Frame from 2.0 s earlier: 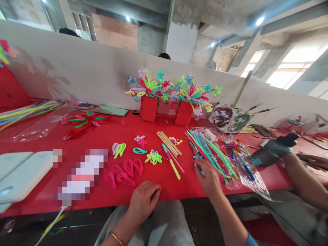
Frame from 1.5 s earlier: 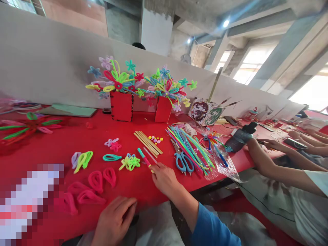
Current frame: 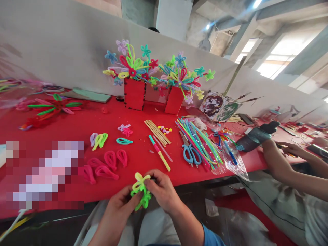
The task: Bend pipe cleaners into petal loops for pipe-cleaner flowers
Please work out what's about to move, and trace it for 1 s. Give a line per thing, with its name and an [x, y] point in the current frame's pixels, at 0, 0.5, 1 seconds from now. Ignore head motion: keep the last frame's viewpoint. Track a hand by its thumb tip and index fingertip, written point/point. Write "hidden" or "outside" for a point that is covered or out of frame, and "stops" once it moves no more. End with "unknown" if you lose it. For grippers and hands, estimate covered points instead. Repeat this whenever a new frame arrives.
green pipe-cleaner flower: [143, 198] [132, 189] [131, 192]
yellow pipe-cleaner flower: [140, 182] [156, 173] [144, 183]
light blue pipe-cleaner flower: hidden [151, 185] [140, 193]
left hand: [144, 190]/[143, 191] [132, 188]/[129, 190] [137, 192]/[136, 188]
right hand: [144, 180]/[145, 180] [158, 173]/[159, 176] [151, 180]/[151, 182]

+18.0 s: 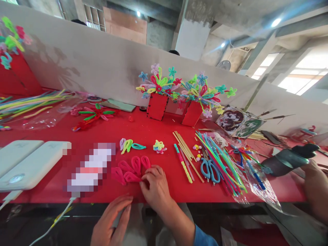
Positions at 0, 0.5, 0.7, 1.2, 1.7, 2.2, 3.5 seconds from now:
pink pipe-cleaner petal loop: [132, 178] [147, 216] outside outside outside outside outside
left hand: [129, 208]/[131, 202] [146, 220]/[149, 214] outside outside outside outside outside
right hand: [143, 182]/[141, 182] [154, 230]/[152, 224] outside unknown

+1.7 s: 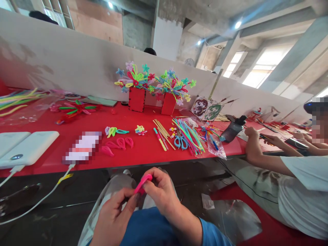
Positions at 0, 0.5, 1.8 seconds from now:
left hand: [141, 194]/[140, 204] [143, 189]/[140, 205] [149, 199]/[147, 214]

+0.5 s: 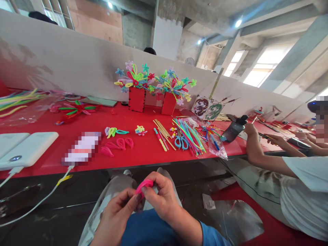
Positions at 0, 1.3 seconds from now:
left hand: [143, 192]/[140, 208] [150, 202]/[148, 217]

